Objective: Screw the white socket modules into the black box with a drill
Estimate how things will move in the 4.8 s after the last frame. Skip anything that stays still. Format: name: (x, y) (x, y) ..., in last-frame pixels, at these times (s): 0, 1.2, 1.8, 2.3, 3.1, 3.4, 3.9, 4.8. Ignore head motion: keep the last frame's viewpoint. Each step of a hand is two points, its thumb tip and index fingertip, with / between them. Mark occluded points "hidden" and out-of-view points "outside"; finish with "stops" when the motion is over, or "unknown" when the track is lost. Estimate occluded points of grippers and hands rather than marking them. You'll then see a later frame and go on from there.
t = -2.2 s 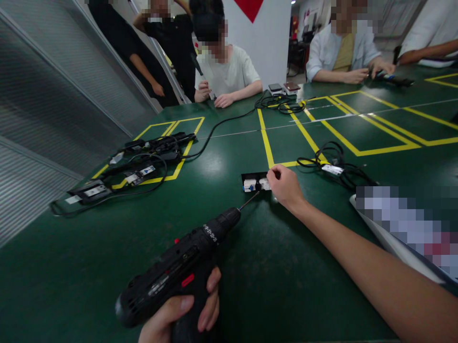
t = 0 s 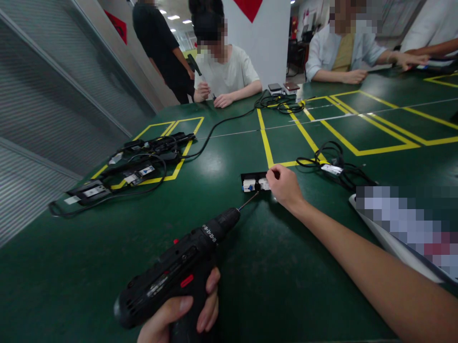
left hand: (195, 292)/(212, 272) (194, 291)/(213, 287) (194, 292)/(211, 270) (194, 291)/(212, 279) (194, 292)/(212, 285) (194, 291)/(211, 285) (194, 291)/(211, 275) (194, 292)/(208, 272)

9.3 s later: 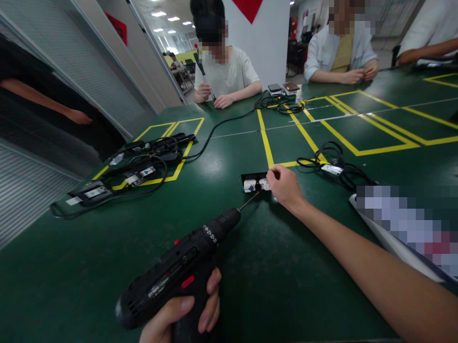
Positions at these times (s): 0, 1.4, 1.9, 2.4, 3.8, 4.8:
black cordless drill: (182, 271) (182, 272) (175, 277) hidden (178, 273) (178, 272)
left hand: (196, 292)/(212, 276) (194, 293)/(211, 268) (187, 300)/(208, 277) unknown

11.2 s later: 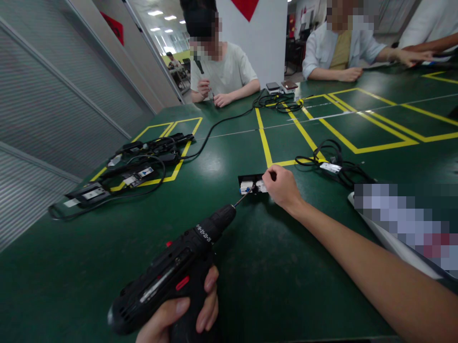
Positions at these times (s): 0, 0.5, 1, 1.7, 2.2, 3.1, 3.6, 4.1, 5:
black cordless drill: (177, 272) (177, 272) (177, 273) (176, 273) (176, 273) (177, 273) (176, 274) (176, 273) (236, 325)
left hand: (190, 294)/(209, 271) (191, 294)/(210, 278) (189, 295)/(207, 271) (189, 295)/(208, 265) (188, 295)/(207, 264) (188, 295)/(208, 275) (188, 297)/(207, 283) (188, 301)/(208, 287) outside/(227, 278)
right hand: (267, 173)/(266, 179) (267, 173)/(266, 179) (267, 173)/(266, 180) (267, 174)/(266, 179) (266, 173)/(266, 179) (267, 173)/(266, 179) (272, 169)/(278, 170) (320, 187)/(339, 167) (314, 155)/(313, 146)

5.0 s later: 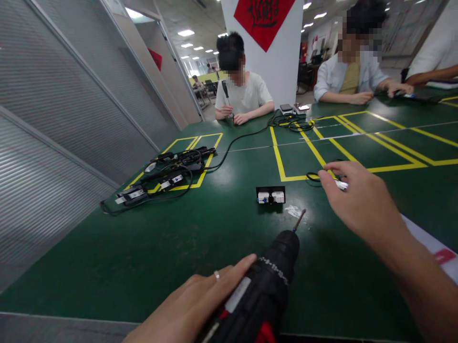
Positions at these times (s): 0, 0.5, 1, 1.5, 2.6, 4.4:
black cordless drill: (261, 297) (289, 265) (288, 260) stops
left hand: (234, 340)/(255, 262) (271, 269)/(302, 230) (272, 218)/(281, 195) (269, 207)/(273, 196) stops
right hand: (322, 175)/(322, 167) (275, 183)/(276, 182) (281, 188)/(277, 186) (280, 188)/(275, 188) (280, 190)/(275, 193) (271, 192)/(259, 185)

